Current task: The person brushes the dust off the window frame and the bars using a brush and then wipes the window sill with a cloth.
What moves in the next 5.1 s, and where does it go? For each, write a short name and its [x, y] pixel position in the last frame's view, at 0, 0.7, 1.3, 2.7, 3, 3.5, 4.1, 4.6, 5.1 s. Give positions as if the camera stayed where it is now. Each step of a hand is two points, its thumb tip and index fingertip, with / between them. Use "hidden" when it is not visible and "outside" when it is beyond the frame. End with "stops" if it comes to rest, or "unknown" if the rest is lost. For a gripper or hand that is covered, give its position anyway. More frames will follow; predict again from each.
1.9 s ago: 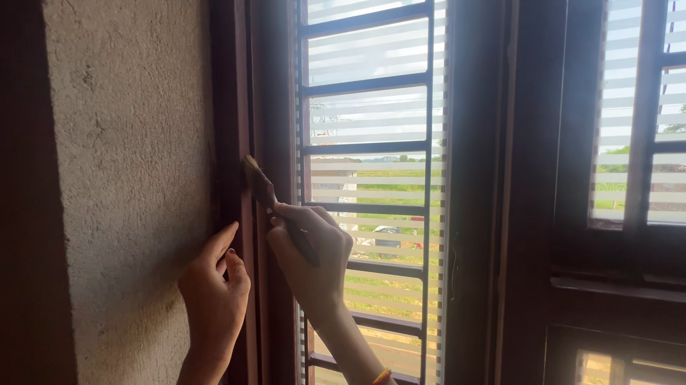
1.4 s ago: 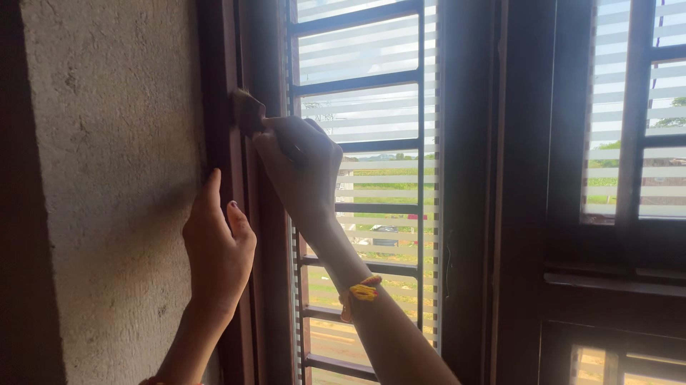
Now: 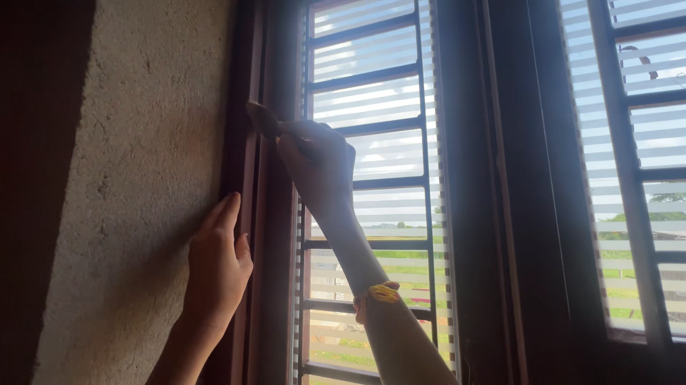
flat paintbrush: [275, 133] [273, 126] [275, 136] [248, 67] [260, 69] [261, 118] [287, 126] [266, 226] [269, 189]
left hand: [241, 231]/[231, 195] [237, 178]/[223, 137] [243, 174]/[231, 139] [244, 124]/[220, 83] [240, 132]/[219, 91] [239, 156]/[216, 104] [259, 201]/[240, 166] [233, 226]/[230, 191] [217, 219]/[219, 189]
right hand: [285, 136]/[283, 123] [278, 125]/[275, 123] [282, 135]/[283, 132] [257, 57]/[265, 53] [262, 72]/[267, 55] [276, 108]/[275, 97] [296, 141]/[296, 129] [267, 208]/[267, 217] [268, 211]/[263, 197]

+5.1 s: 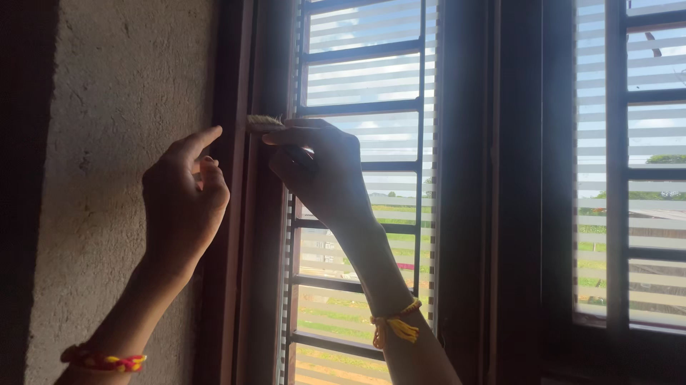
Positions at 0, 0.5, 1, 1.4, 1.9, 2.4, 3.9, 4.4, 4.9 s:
flat paintbrush: [273, 126] [290, 151] [265, 228] [245, 292] [247, 296] [270, 245] [268, 340] outside outside
left hand: [212, 162]/[213, 129] [216, 173]/[217, 145] [219, 183]/[223, 159] [219, 187]/[227, 171] [218, 213]/[228, 193] [211, 267]/[217, 241] [209, 299]/[218, 278] outside/[236, 362] outside
right hand: [271, 153]/[266, 135] [284, 140]/[291, 150] [249, 174]/[271, 205] [213, 242]/[243, 260] [229, 249]/[240, 264] [265, 284]/[260, 261] [280, 361]/[273, 359] outside outside

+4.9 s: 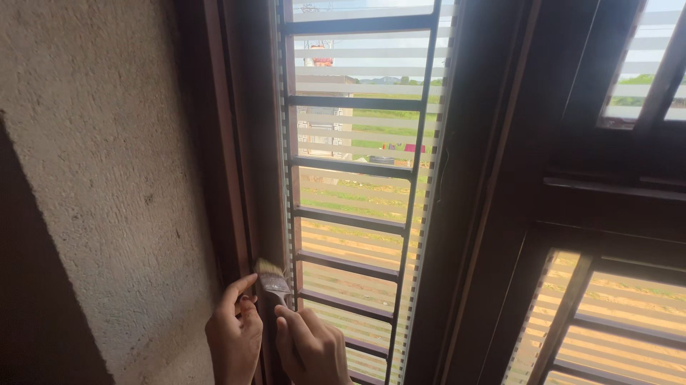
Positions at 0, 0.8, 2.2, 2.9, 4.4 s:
flat paintbrush: [279, 293] [290, 325] [272, 366] [370, 384] [467, 322]
left hand: [247, 300]/[252, 277] [263, 358]/[263, 331] [255, 379]/[260, 374] outside [411, 276]/[396, 279]
right hand: [282, 318]/[283, 317] [286, 366]/[291, 339] outside outside/[376, 384] [460, 333]/[466, 327]

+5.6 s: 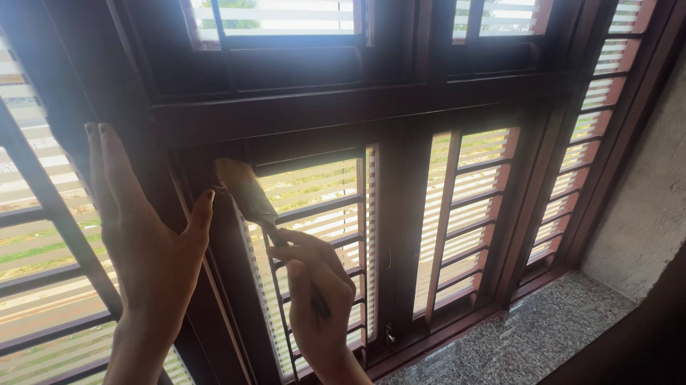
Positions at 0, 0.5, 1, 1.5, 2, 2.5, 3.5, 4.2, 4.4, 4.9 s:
flat paintbrush: [265, 221] [251, 275] [264, 281] [252, 269] [276, 295] [253, 311] [288, 374] outside [267, 384] outside
left hand: [209, 194]/[105, 129] [192, 198]/[111, 151] [186, 196]/[106, 153] [202, 236]/[124, 193] [217, 255]/[146, 234] [219, 273]/[140, 261] [216, 279]/[156, 270] [224, 310]/[153, 307] [238, 331]/[171, 333] [238, 353]/[189, 371]
right hand: [297, 260]/[274, 259] [288, 251]/[264, 268] [278, 273]/[275, 279] [263, 269]/[247, 268] [292, 295]/[276, 284] [277, 344]/[262, 325] [291, 374]/[285, 366] outside outside outside

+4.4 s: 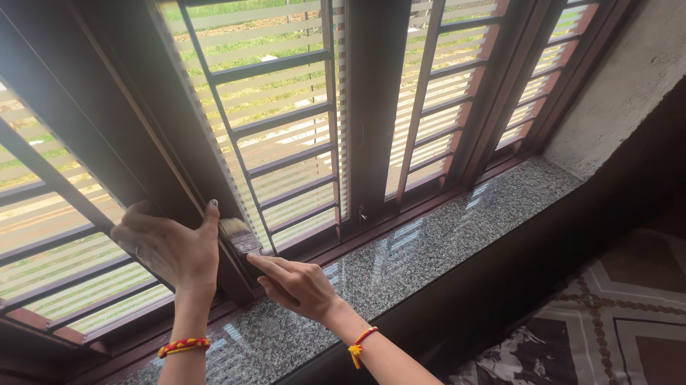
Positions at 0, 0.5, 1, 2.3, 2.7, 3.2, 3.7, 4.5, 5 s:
flat paintbrush: [249, 247] [280, 270] [270, 291] [293, 285] [304, 269] [317, 263] [328, 254] [351, 149] [351, 60]
left hand: [214, 206]/[141, 208] [218, 226]/[171, 242] [221, 229]/[175, 245] [224, 235]/[180, 258] [265, 261]/[245, 259] [271, 244]/[260, 254] [262, 266]/[252, 271] [296, 210]/[288, 191] [285, 108]/[266, 82]
right hand: [263, 279]/[253, 258] [281, 272]/[274, 268] [267, 293]/[267, 286] [287, 292]/[291, 290] [302, 285]/[300, 279] [314, 282]/[317, 274] [321, 268]/[328, 260] [365, 172]/[366, 157] [353, 95]/[360, 71]

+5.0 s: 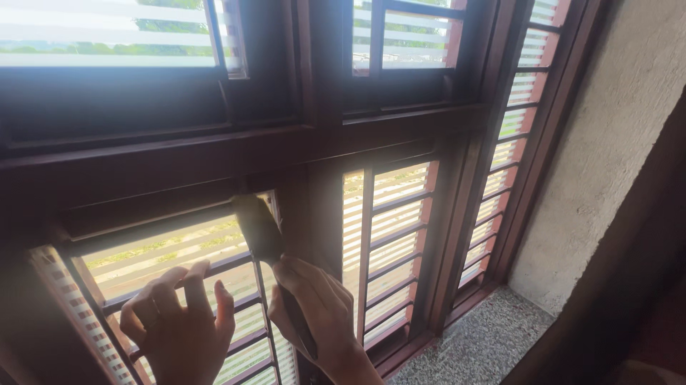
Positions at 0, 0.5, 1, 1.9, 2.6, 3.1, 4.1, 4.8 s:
flat paintbrush: [272, 257] [278, 223] [290, 273] [309, 274] [324, 345] [319, 367] outside outside
left hand: [217, 287]/[193, 268] [206, 276]/[186, 271] [220, 259]/[207, 267] [258, 269]/[220, 248] [279, 330]/[259, 297] [279, 353]/[290, 316] outside/[292, 363] outside/[294, 364]
right hand: [277, 290]/[280, 270] [279, 262]/[283, 238] [294, 301]/[296, 283] [303, 296]/[307, 284] [320, 368]/[324, 359] outside/[316, 383] outside outside

